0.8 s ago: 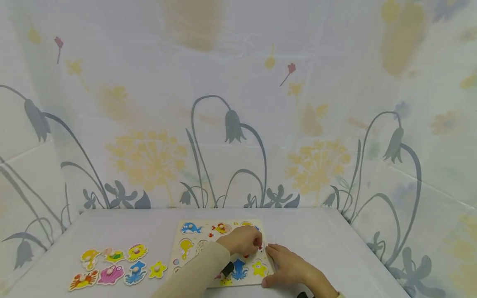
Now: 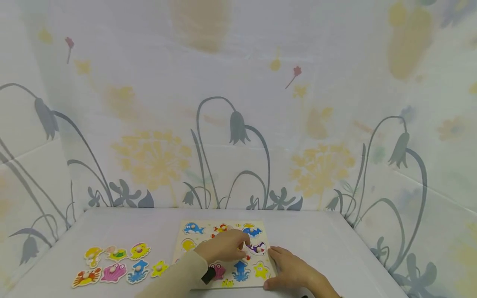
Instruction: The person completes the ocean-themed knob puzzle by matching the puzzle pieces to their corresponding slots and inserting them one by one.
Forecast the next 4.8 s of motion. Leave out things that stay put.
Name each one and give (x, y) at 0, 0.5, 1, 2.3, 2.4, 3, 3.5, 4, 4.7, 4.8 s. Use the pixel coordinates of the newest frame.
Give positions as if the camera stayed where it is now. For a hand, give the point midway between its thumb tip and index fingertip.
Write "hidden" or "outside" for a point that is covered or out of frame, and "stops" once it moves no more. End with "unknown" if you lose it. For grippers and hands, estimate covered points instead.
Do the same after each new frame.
round yellow sea creature puzzle piece: (139, 251) (139, 251) (139, 251) (141, 250) (141, 250) (141, 250) (151, 247) (175, 244) (212, 248) (215, 248)
left hand: (250, 250) (220, 253) (190, 257) (146, 249) (146, 249) (146, 249) (157, 245) (180, 241) (216, 244) (219, 244)

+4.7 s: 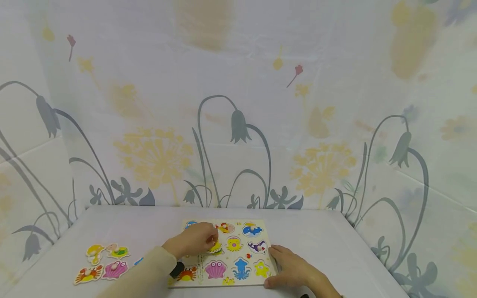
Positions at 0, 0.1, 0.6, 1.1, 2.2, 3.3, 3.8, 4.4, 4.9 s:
round yellow sea creature puzzle piece: (213, 247) (216, 246) (233, 244) stops
left hand: (217, 242) (220, 242) (234, 242) (239, 243) (238, 243) (222, 244) (197, 249) (165, 252) (141, 248)

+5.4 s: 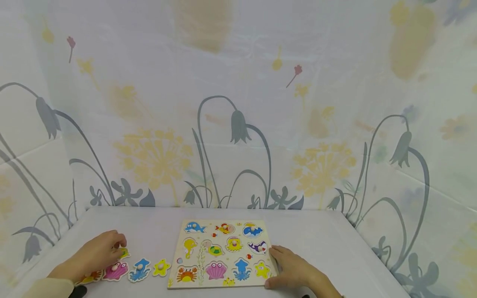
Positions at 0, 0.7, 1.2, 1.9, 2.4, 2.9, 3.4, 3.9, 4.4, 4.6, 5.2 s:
green turtle puzzle piece: (122, 252) (121, 252) (122, 253) (132, 250) (154, 244) (172, 242) (189, 245) (206, 246) (213, 249) stops
left hand: (128, 249) (126, 251) (126, 251) (138, 248) (158, 242) (176, 239) (193, 241) (209, 243) (215, 246) stops

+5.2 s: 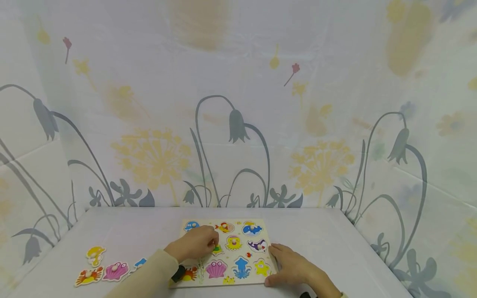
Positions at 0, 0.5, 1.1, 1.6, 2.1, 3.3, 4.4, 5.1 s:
left hand: (218, 247) (217, 247) (211, 245) (191, 249) (165, 250) (116, 248) (104, 253) (104, 253)

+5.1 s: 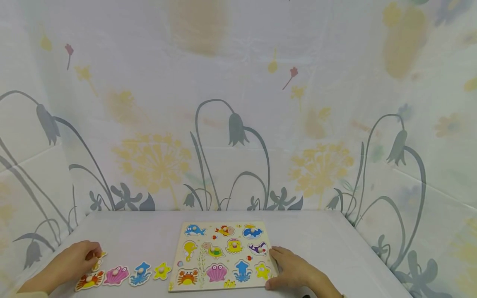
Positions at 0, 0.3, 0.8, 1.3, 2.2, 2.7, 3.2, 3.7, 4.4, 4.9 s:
yellow seahorse puzzle piece: (98, 257) (104, 254) (128, 249) (150, 249) (178, 249) (189, 249) stops
left hand: (104, 257) (110, 254) (133, 249) (154, 250) (183, 250) (192, 249) (194, 249) (195, 249) (193, 249) (180, 253)

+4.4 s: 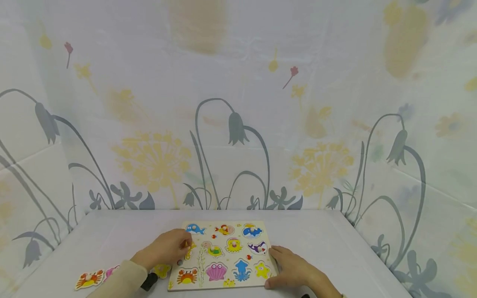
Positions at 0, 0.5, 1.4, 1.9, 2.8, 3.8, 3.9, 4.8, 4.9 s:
yellow starfish puzzle piece: (162, 270) (162, 270) (164, 270) (164, 271) (199, 264) (256, 270) (259, 271) (265, 273) (265, 273)
left hand: (193, 248) (179, 252) (171, 266) (167, 269) (203, 260) (257, 266) (260, 266) (266, 268) (266, 268)

